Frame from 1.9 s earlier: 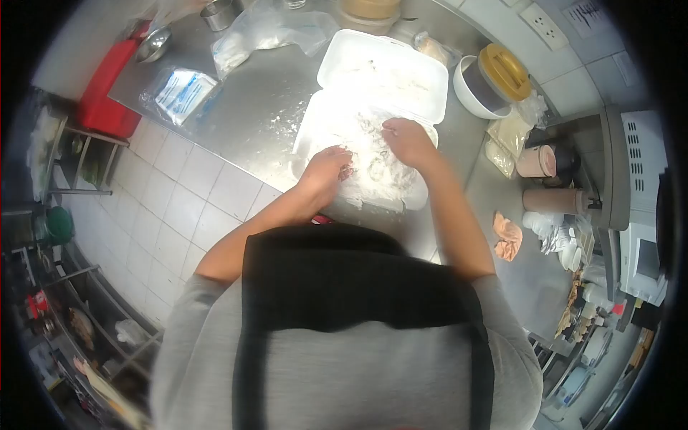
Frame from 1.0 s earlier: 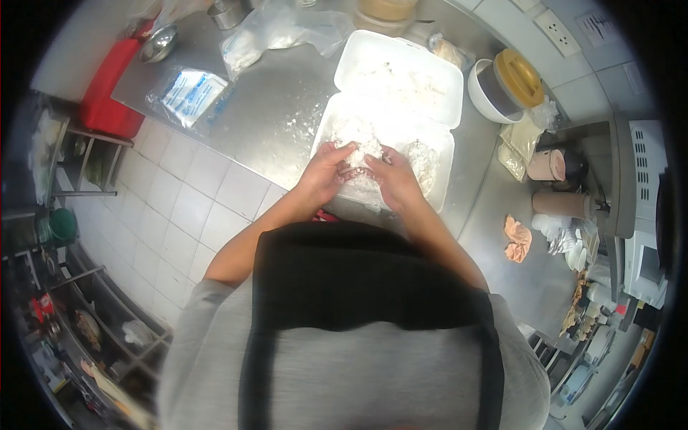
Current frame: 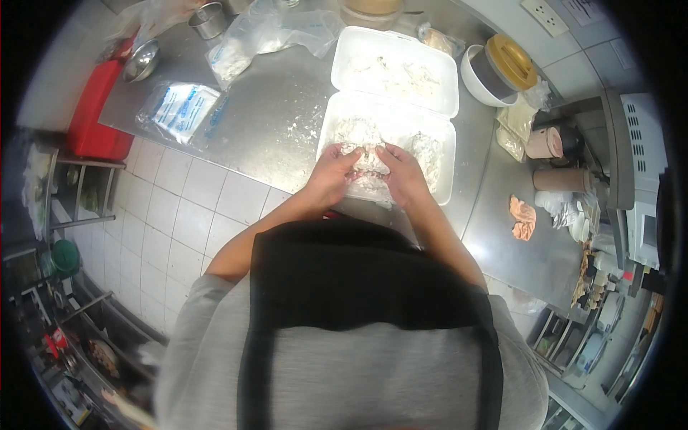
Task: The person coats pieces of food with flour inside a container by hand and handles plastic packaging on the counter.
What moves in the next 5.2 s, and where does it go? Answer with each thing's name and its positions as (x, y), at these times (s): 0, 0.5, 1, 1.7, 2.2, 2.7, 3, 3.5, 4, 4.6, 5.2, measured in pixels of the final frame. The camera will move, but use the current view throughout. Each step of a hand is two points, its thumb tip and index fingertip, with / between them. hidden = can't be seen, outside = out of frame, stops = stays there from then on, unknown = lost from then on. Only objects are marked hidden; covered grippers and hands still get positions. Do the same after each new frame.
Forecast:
left hand: (359, 151)/(356, 145) (364, 152)/(356, 143) (364, 159)/(352, 148) (366, 166)/(350, 146) (365, 165)/(350, 146) (361, 175)/(354, 146) (350, 174)/(362, 154) (351, 174)/(363, 153) (342, 168)/(340, 139) (378, 103)/(375, 88) (358, 162)/(358, 159)
right hand: (380, 148)/(374, 145) (378, 152)/(375, 145) (374, 146)/(374, 145) (372, 152)/(375, 147) (373, 158)/(375, 147) (372, 158)/(375, 147) (369, 159)/(373, 147) (369, 157)/(374, 146) (373, 166)/(367, 148) (391, 130)/(398, 103) (386, 161)/(392, 156)

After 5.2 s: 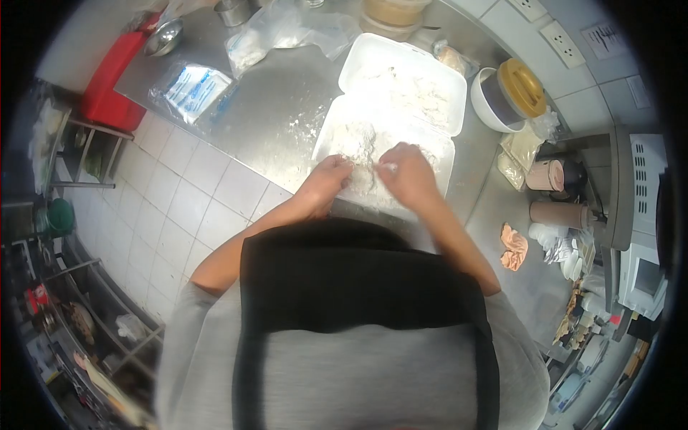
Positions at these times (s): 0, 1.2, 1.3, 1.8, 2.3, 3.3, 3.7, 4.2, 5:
left hand: (351, 166)/(352, 163) (352, 167)/(339, 147) (351, 167)/(339, 147) (350, 161)/(338, 147) (358, 102)/(360, 92) (351, 155)/(338, 131) (362, 158)/(341, 126) (360, 158)/(346, 124) (359, 146)/(350, 124)
right hand: (378, 168)/(385, 165) (360, 153)/(366, 150) (359, 153)/(366, 149) (357, 156)/(366, 149) (375, 171)/(383, 158) (378, 152)/(382, 152) (371, 129)/(378, 128) (376, 135)/(372, 128) (368, 143)/(376, 119)

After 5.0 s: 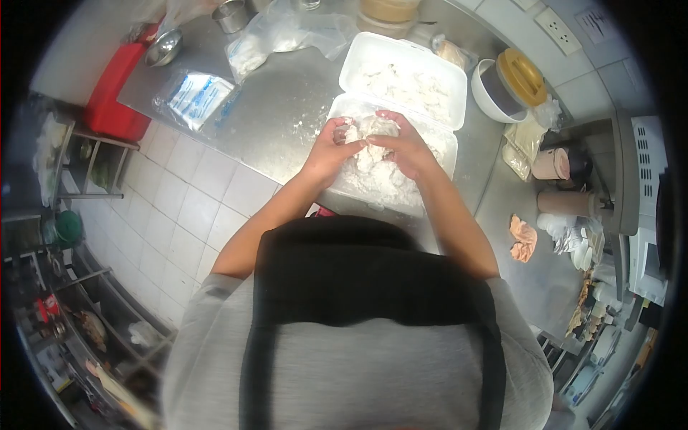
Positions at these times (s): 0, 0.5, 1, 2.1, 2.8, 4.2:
left hand: (363, 143)/(353, 122) (365, 142)/(362, 126) (366, 143)/(363, 128) (358, 142)/(350, 116) (361, 149)/(362, 133) (358, 146)/(360, 122)
right hand: (371, 139)/(378, 116) (371, 139)/(380, 119) (376, 135)/(381, 117) (374, 137)/(377, 121) (374, 154)/(376, 119) (376, 137)/(376, 109)

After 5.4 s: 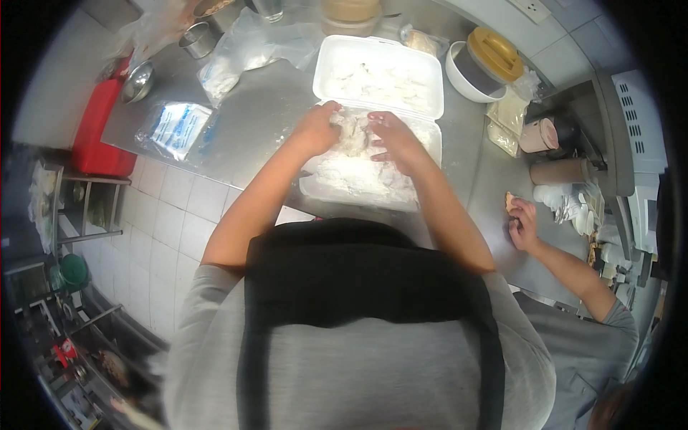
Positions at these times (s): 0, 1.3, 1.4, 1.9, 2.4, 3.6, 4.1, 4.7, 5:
large flour-coated food piece: (425, 143) (393, 153) (390, 153) (392, 154) (390, 154) (391, 157) (394, 159) (392, 155) (386, 157)
left hand: (334, 127)/(336, 109) (383, 159)/(369, 145) (377, 151)/(363, 143) (372, 153)/(373, 138) (369, 158)/(367, 139) (365, 145)/(368, 139) (376, 155)/(379, 143) (390, 150)/(381, 137) (394, 151)/(375, 139)
right hand: (369, 124)/(369, 121) (417, 138)/(400, 136) (417, 139)/(397, 135) (421, 135)/(398, 131) (418, 138)/(396, 133) (414, 135)/(392, 136) (410, 131)/(389, 135) (409, 140)/(400, 146) (399, 137)/(401, 146)

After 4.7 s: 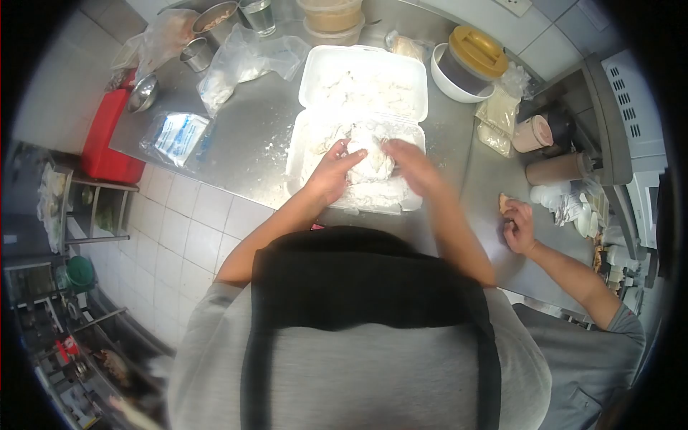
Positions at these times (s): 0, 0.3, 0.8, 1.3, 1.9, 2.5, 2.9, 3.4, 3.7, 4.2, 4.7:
left hand: (365, 151)/(360, 140) (371, 152)/(356, 143) (350, 140)/(361, 135) (352, 141)/(352, 142) (340, 137)/(358, 146) (367, 131)/(380, 123) (364, 146)/(362, 133) (361, 150)/(358, 136) (367, 183)/(366, 149) (365, 162)/(354, 159) (360, 157)/(356, 154)
right hand: (384, 140)/(380, 148) (377, 138)/(383, 148) (382, 145)/(376, 144) (374, 163)/(371, 150) (383, 158)/(385, 143) (392, 156)/(390, 141) (387, 144)/(387, 139) (386, 142)/(379, 135) (396, 153)/(385, 156) (394, 161)/(396, 139) (372, 156)/(377, 133)

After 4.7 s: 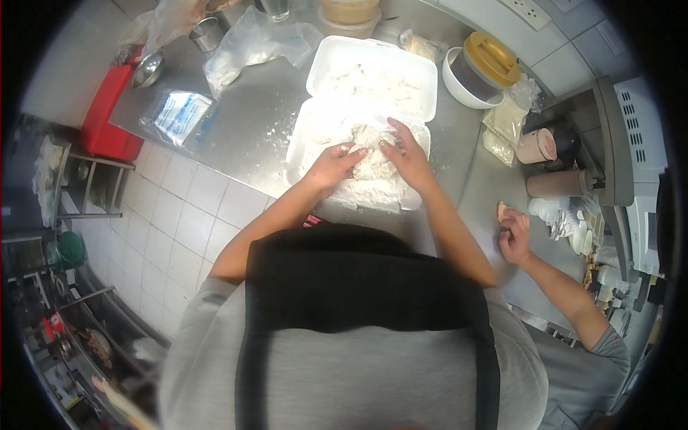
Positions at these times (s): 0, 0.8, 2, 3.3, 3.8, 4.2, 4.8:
large flour-coated food piece: (372, 154) (370, 169) (382, 157) (369, 162) (363, 165) (362, 164) (364, 156)
left hand: (363, 151)/(359, 148) (367, 174)/(368, 147) (383, 160)/(378, 141) (360, 168)/(360, 139) (362, 167)/(360, 139) (358, 165)/(360, 141) (373, 170)/(361, 133)
right hand: (376, 151)/(383, 128) (389, 160)/(378, 159) (400, 141)/(392, 140) (390, 146)/(378, 141) (379, 153)/(372, 144) (377, 154)/(370, 143) (376, 157)/(377, 138)

